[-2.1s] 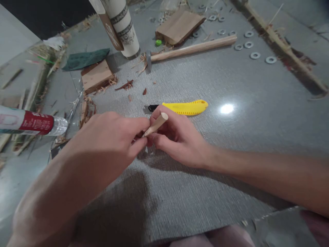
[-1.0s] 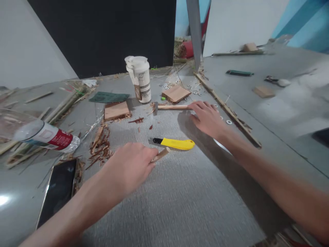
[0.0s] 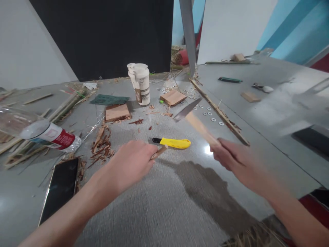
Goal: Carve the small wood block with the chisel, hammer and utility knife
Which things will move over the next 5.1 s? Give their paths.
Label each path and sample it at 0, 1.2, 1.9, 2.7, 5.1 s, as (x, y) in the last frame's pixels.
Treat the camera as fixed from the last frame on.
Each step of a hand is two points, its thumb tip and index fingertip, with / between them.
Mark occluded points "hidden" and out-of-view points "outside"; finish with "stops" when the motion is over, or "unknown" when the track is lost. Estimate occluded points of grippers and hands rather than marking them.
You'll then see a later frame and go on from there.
wooden-handled hammer: (202, 129) (209, 151) (207, 152) hidden (192, 159)
right hand: (211, 144)/(217, 158) (216, 171)/(213, 185) (213, 171)/(210, 186) unknown

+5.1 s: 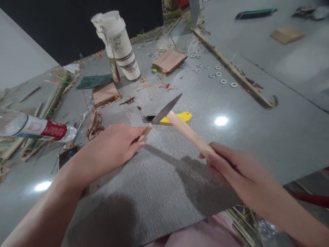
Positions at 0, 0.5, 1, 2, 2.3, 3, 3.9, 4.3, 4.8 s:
wooden-handled hammer: (189, 134) (199, 127) (210, 118) (209, 121) (192, 131) (194, 123) (196, 124) (194, 111) (141, 112)
small wooden-handled chisel: (145, 134) (145, 133) (144, 132) (143, 134) (142, 136) (141, 134) (141, 137) (143, 140) (140, 142)
left hand: (145, 143)/(140, 147) (145, 143)/(140, 146) (145, 143)/(138, 147) (142, 144)/(134, 150) (142, 144)/(134, 150) (143, 143)/(132, 151) (143, 146)/(132, 151) (141, 148)/(134, 153) (136, 147)/(138, 151)

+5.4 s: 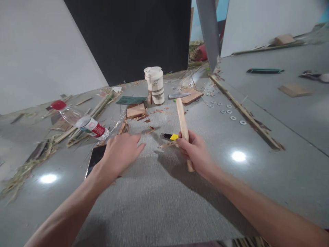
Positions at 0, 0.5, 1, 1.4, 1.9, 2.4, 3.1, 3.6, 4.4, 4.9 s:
wooden-handled hammer: (183, 125) (182, 126) (181, 124) (185, 121) (190, 113) (188, 117) (188, 117) (189, 118) (204, 111) (204, 124)
small wooden-handled chisel: (169, 145) (169, 145) (166, 146) (169, 146) (171, 147) (169, 150) (169, 148) (171, 149) (181, 151) (186, 155)
left hand: (142, 143)/(136, 148) (125, 130)/(125, 135) (120, 141)/(124, 146) (121, 139)/(125, 145) (120, 135)/(126, 144) (119, 132)/(127, 142) (121, 131)/(128, 142) (142, 135)/(140, 142) (152, 136)/(146, 145) (153, 136)/(145, 146)
right hand: (174, 140)/(179, 139) (173, 140)/(179, 140) (172, 141)/(177, 141) (176, 141)/(180, 140) (177, 141)/(183, 143) (175, 144)/(183, 147) (176, 142)/(184, 145) (182, 142)/(187, 142) (192, 144)/(200, 148) (193, 139)/(202, 145)

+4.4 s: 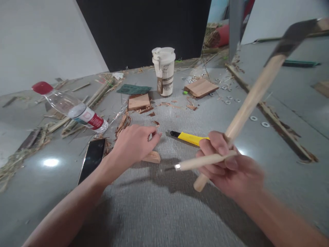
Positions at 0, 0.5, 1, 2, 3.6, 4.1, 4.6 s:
wooden-handled hammer: (247, 110) (241, 127) (260, 116) (103, 67) (73, 80) (78, 99) (117, 83)
small wooden-handled chisel: (202, 162) (207, 167) (197, 150) (144, 138) (140, 134) (152, 135) (162, 136)
small wood block: (149, 157) (149, 157) (149, 157) (149, 157) (149, 157) (141, 164) (154, 177)
right hand: (225, 157)/(229, 160) (224, 150)/(229, 154) (208, 138)/(217, 145) (138, 129)/(152, 140) (140, 140)/(158, 149) (148, 141)/(167, 146) (159, 123)/(178, 130)

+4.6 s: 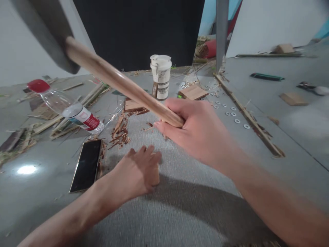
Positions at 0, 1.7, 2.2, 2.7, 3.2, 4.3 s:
wooden-handled hammer: (126, 86) (107, 87) (127, 68) (131, 59) (227, 33) (202, 28)
small wooden-handled chisel: (164, 134) hidden (165, 121) (168, 119) (188, 99) (184, 103)
small wood block: (153, 176) hidden hidden (154, 148) (156, 132) (147, 142)
right hand: (161, 123)/(179, 129) (155, 121)/(164, 128) (161, 110)/(176, 120) (167, 107)/(183, 116) (187, 83)/(196, 96) (182, 90)/(194, 104)

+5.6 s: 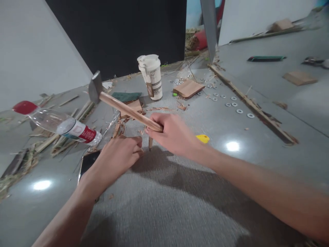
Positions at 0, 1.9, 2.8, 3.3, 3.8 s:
wooden-handled hammer: (131, 113) (137, 115) (135, 113) (175, 97) (218, 99)
left hand: (139, 150)/(135, 155) (148, 147)/(147, 152) (145, 149)/(146, 154) (150, 142)/(147, 153) (150, 142)/(146, 153)
right hand: (150, 130)/(160, 133) (151, 133)/(153, 134) (150, 131)/(153, 134) (172, 110)/(177, 124) (211, 119)/(215, 140)

